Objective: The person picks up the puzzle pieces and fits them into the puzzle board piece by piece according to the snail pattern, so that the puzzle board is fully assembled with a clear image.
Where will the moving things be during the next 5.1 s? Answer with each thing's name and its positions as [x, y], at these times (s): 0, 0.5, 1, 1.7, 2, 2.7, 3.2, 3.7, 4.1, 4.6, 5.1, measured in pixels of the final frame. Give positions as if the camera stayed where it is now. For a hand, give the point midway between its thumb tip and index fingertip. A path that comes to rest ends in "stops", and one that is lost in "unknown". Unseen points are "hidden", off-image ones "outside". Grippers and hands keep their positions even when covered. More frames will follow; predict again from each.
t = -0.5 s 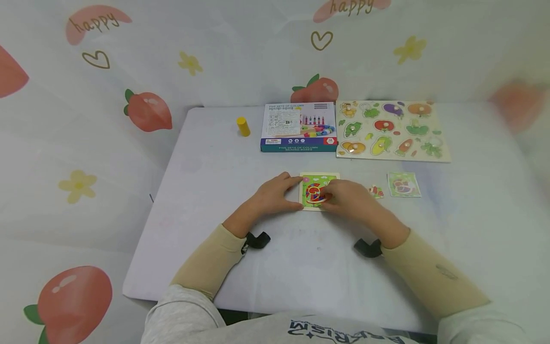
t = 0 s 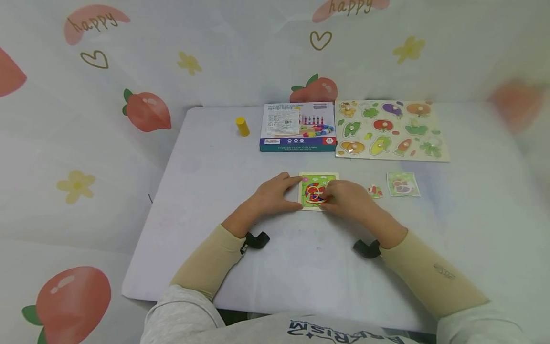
red and green snail head puzzle piece: [376, 192] [376, 192] [376, 192] hidden hidden [376, 192] [376, 191] [374, 187] [358, 189] [339, 194] [333, 198]
right hand: [319, 206] [320, 211] [323, 206] [348, 199] [359, 195] [374, 195] [376, 194] [374, 190] [357, 191] [337, 197] [330, 204]

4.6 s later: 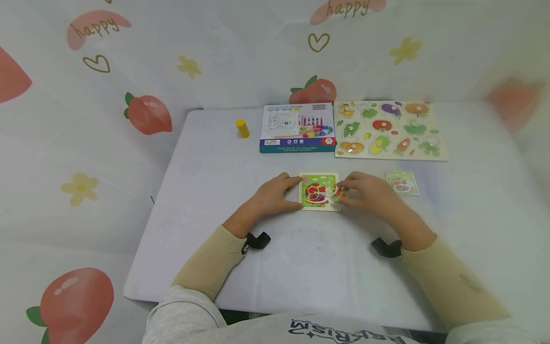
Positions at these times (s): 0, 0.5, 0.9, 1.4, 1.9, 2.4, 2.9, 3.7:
right hand: [337, 196] [330, 204] [328, 207] [329, 203] [329, 199] [329, 202] stops

